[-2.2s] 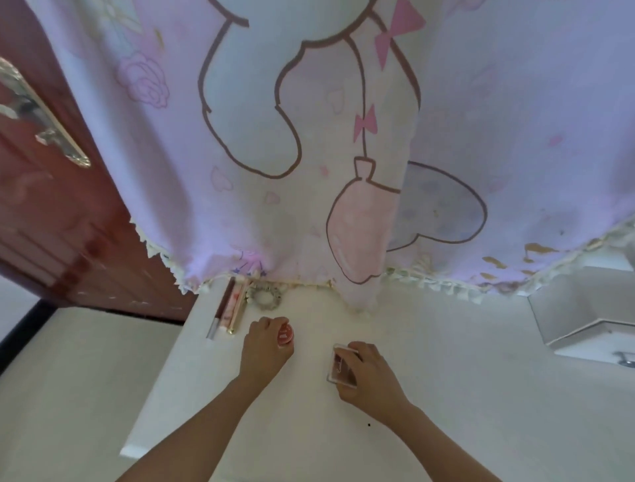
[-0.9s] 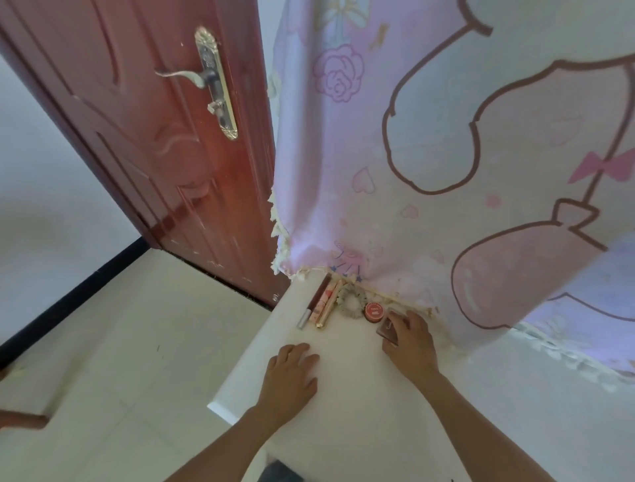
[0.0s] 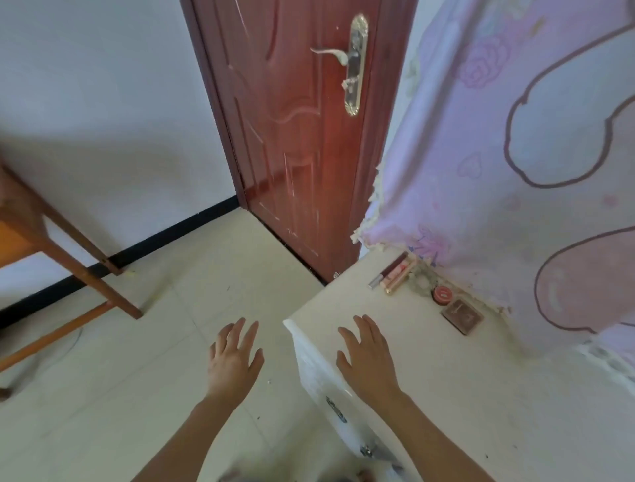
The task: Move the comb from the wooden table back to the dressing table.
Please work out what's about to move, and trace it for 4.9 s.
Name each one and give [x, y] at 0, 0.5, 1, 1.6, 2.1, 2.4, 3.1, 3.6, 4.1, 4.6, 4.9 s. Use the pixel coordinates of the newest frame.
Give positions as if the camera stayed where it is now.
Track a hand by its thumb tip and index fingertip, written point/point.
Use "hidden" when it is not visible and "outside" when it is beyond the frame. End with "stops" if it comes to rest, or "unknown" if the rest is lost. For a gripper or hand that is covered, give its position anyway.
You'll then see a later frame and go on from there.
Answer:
left hand: [262, 348]/[254, 330] outside outside outside outside outside outside outside outside outside outside
right hand: [340, 345]/[340, 318] [100, 367]/[100, 330] outside outside outside outside outside outside outside outside outside

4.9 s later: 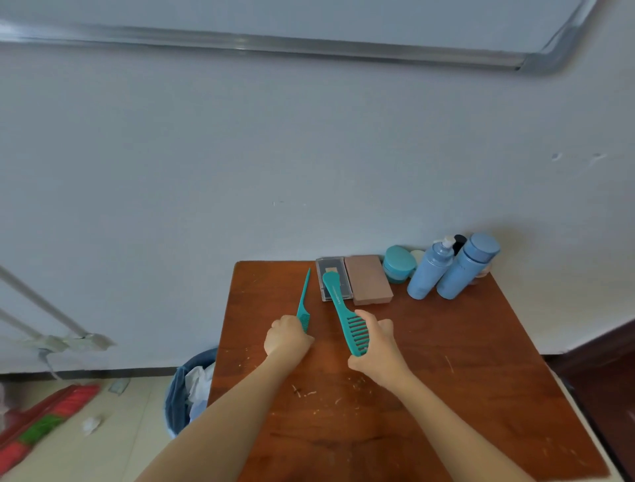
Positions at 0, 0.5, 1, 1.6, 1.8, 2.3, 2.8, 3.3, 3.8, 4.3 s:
teal wide-tooth comb: [346, 315] [316, 324] [375, 356] outside hidden hidden hidden hidden hidden hidden
teal tail comb: [303, 307] [281, 333] [321, 352] outside outside hidden hidden hidden hidden hidden
left hand: [311, 336]/[292, 324] [279, 353]/[270, 338] [304, 376]/[309, 353] outside outside unknown
right hand: [345, 357]/[354, 306] [318, 361]/[327, 312] [371, 408]/[386, 367] outside unknown

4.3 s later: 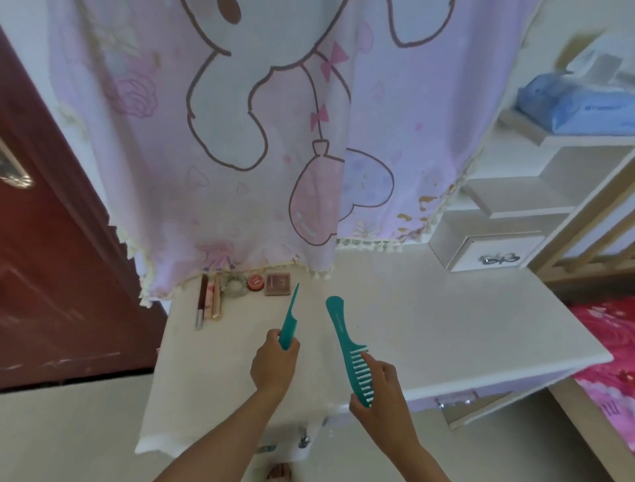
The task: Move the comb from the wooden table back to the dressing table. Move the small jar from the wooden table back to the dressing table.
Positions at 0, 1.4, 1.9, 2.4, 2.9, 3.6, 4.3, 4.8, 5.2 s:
teal wide-tooth comb: [349, 350] [313, 306] [303, 298] [305, 303] [305, 303] hidden hidden hidden hidden
left hand: [292, 337]/[281, 334] [270, 347]/[261, 324] [267, 355]/[259, 328] [250, 347]/[238, 324] [189, 458]/[154, 441] unknown
right hand: [352, 397]/[359, 352] [319, 335]/[319, 310] [302, 325]/[309, 304] [306, 327]/[305, 301] [259, 413]/[244, 384] unknown

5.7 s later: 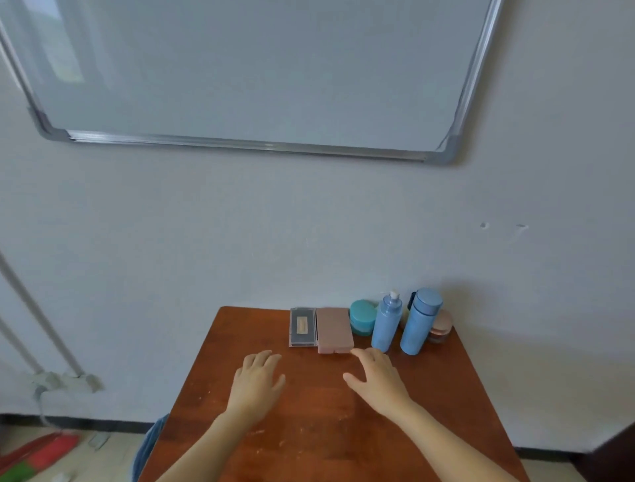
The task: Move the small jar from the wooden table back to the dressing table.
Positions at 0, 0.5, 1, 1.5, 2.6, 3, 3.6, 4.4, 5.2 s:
dark clear case with label: [303, 327] [303, 327] [295, 333] [261, 355] [263, 384] [330, 451] hidden hidden hidden
flat pink box: [334, 329] [334, 329] [333, 328] [316, 362] [332, 431] outside hidden hidden hidden
left hand: [285, 368]/[281, 348] [301, 358]/[304, 335] [291, 367]/[294, 342] [266, 372]/[258, 356] [261, 409]/[252, 363] outside/[326, 418] unknown
right hand: [343, 371]/[349, 345] [317, 346]/[339, 327] [311, 342]/[337, 329] [300, 387]/[320, 367] [308, 458]/[349, 423] outside unknown

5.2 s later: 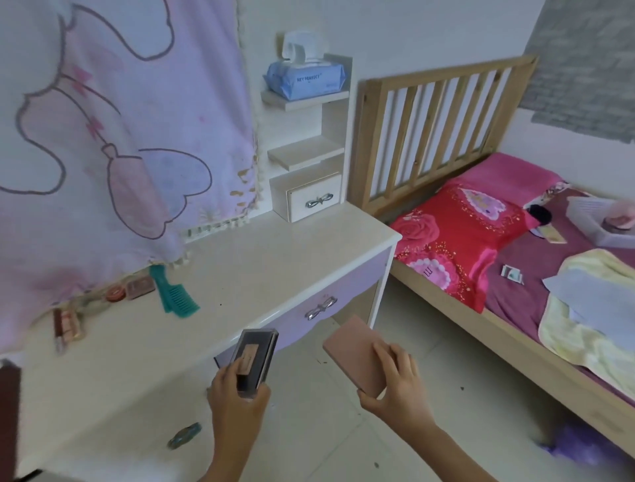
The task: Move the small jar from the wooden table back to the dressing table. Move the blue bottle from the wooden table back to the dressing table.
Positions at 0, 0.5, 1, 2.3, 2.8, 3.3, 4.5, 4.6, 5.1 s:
dark clear case with label: [252, 360] [228, 309] [206, 275] [188, 267] [187, 268] [187, 268] [187, 268] [187, 268] hidden
flat pink box: [359, 356] [303, 299] [270, 264] [240, 251] [215, 253] [206, 257] [206, 257] [206, 257] hidden
left hand: [262, 390]/[245, 369] [241, 327]/[220, 321] [219, 288]/[202, 283] [202, 276]/[176, 283] [158, 321]/[133, 333] [162, 333]/[134, 333] outside outside unknown
right hand: [360, 406]/[374, 355] [311, 351]/[317, 309] [275, 289]/[281, 259] [250, 277]/[249, 251] [213, 271]/[226, 251] [210, 270]/[213, 252] [190, 426]/[150, 431] [165, 464]/[115, 476] unknown

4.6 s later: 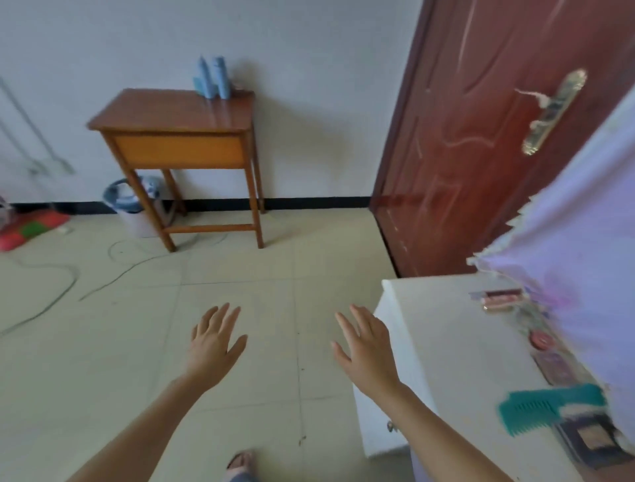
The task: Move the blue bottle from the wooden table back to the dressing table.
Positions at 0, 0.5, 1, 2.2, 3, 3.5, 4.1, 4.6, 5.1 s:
blue bottle with wide cap: [222, 79] [222, 79] [222, 79] [222, 79] [222, 79] [221, 78] [223, 82] [223, 84] [233, 88]
left hand: [247, 332]/[235, 304] [81, 190]/[66, 162] [12, 92]/outside [133, 45]/[126, 36] [198, 63]/[188, 54] [207, 72]/[197, 64] [210, 75]/[203, 71] [207, 75]/[201, 73] [213, 77]/[210, 72]
right hand: [335, 359]/[341, 325] [194, 201]/[190, 168] [138, 97]/[130, 66] [182, 46]/[182, 29] [217, 54]/[222, 41] [213, 69]/[220, 59] [214, 78]/[220, 61] [213, 78]/[220, 64] [220, 80]/[231, 63]

